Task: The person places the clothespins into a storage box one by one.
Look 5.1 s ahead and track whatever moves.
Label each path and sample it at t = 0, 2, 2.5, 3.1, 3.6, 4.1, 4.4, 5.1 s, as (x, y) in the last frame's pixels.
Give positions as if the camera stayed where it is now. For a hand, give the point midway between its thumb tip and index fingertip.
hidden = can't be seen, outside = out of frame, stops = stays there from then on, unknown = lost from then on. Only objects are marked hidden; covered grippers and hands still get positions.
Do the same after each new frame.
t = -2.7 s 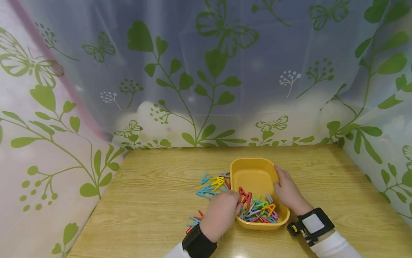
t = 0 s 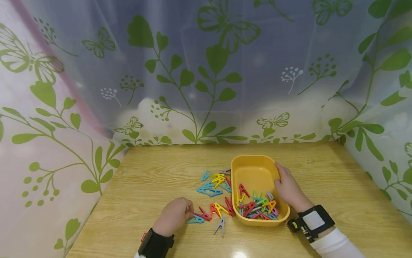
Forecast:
blue clothespin: (196, 219) (251, 208) (252, 207) (255, 211) stops
red clothespin: (203, 214) (203, 214) (203, 214) (203, 214) (203, 214) (204, 212) (204, 212) (216, 191)
left hand: (195, 212) (243, 200) (244, 201) (215, 189) (200, 198) (202, 201) (201, 202) (210, 185)

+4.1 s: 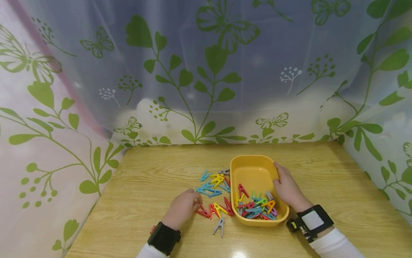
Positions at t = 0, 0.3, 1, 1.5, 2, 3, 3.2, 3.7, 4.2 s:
red clothespin: (203, 212) (203, 213) (215, 192) (238, 197) (245, 203) (246, 198) stops
left hand: (201, 202) (200, 203) (209, 185) (229, 190) (235, 197) (230, 192) (219, 188) (208, 206) (210, 212)

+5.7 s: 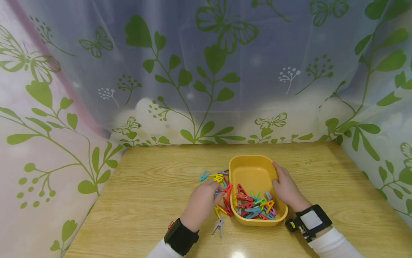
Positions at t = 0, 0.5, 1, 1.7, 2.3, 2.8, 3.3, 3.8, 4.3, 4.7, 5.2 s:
red clothespin: (227, 191) (241, 198) (244, 202) stops
gray clothespin: (219, 226) (219, 226) (219, 226) (219, 226) (219, 226) (220, 226) (220, 226) (217, 212) (220, 197) (236, 197) (245, 201)
left hand: (222, 191) (235, 196) (237, 199) (236, 198) (219, 195) (217, 221) (214, 225) (210, 208) (216, 196) (229, 195) (239, 198)

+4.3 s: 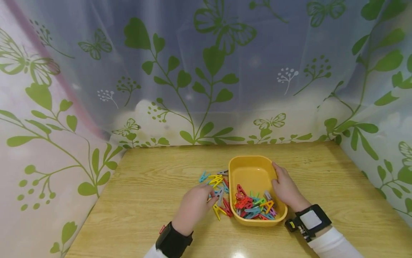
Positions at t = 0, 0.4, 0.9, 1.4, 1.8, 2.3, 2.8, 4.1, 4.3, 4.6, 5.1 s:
gray clothespin: (220, 197) (236, 197) (245, 202) (247, 200) (255, 201) stops
yellow clothespin: (218, 210) (218, 210) (218, 210) (218, 210) (218, 210) (218, 210) (218, 210) (215, 210) (214, 204) (217, 192) (236, 192)
left hand: (216, 196) (229, 196) (239, 198) (242, 200) (240, 199) (220, 190) (215, 201) (218, 209) (216, 203) (218, 194) (236, 199)

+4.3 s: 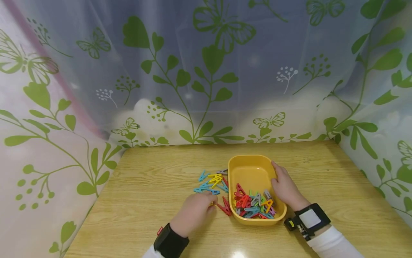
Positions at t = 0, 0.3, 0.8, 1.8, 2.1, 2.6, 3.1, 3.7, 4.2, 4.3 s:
yellow clothespin: (213, 204) (217, 191) (236, 192) (237, 201) stops
red clothespin: (224, 209) (224, 209) (224, 209) (224, 209) (224, 209) (224, 209) (224, 209) (223, 208) (221, 207) (219, 201)
left hand: (215, 202) (218, 193) (235, 198) (238, 203) (238, 201) (231, 194) (217, 198) (217, 204) (214, 202) (211, 197)

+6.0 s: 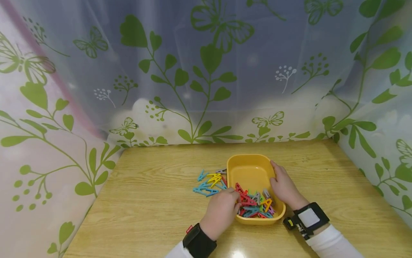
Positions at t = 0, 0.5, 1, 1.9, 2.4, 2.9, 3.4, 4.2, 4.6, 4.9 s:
red clothespin: (225, 202) (225, 202) (225, 202) (225, 202) (225, 202) (223, 203) (220, 199) (231, 186) (244, 194) (247, 200)
left hand: (238, 201) (238, 199) (233, 190) (221, 193) (222, 196) (221, 199) (217, 197) (226, 185) (238, 192) (241, 197)

